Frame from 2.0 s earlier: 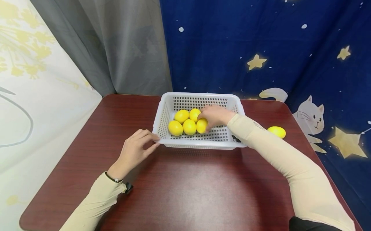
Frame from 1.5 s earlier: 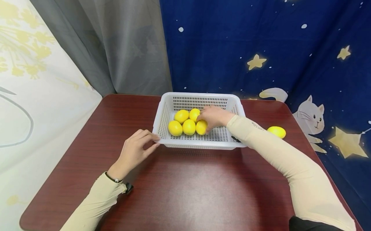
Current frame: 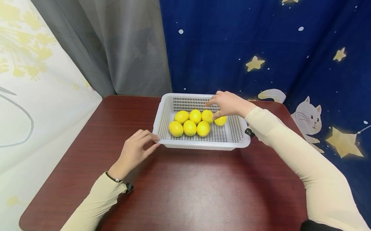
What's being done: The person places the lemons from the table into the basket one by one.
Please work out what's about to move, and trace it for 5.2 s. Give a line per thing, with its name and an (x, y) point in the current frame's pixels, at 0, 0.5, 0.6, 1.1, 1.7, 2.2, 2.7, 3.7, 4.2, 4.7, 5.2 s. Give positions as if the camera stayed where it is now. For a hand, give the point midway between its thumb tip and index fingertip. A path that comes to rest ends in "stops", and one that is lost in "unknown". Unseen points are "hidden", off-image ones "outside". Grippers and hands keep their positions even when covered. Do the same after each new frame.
yellow lemon: (275, 133) (275, 133) (275, 133) (275, 133) (275, 133) (275, 133) (275, 133) (274, 133) (274, 134) (273, 133) (271, 124)
right hand: (206, 113) (219, 112) (221, 112) (232, 112) (248, 112) (256, 116) (266, 121) (271, 133) (272, 136) (270, 135) (267, 124)

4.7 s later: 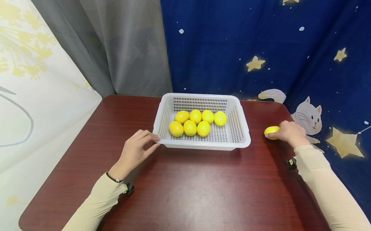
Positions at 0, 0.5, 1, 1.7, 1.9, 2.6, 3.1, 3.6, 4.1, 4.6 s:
yellow lemon: (274, 133) (271, 124) (267, 117) (257, 111) (255, 109) (241, 102) (231, 101) (219, 103) (214, 110) (213, 116)
right hand: (270, 135) (267, 125) (263, 117) (253, 110) (251, 109) (237, 103) (227, 101) (215, 103) (210, 110) (210, 116)

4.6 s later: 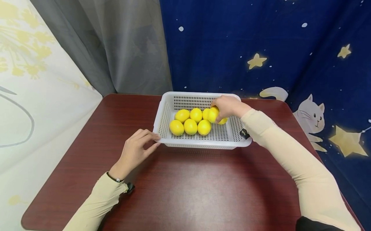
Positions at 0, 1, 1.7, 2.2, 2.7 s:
yellow lemon: (214, 115) (214, 121) (213, 124) (213, 126) hidden
right hand: (210, 115) (211, 122) (209, 124) (210, 125) unknown

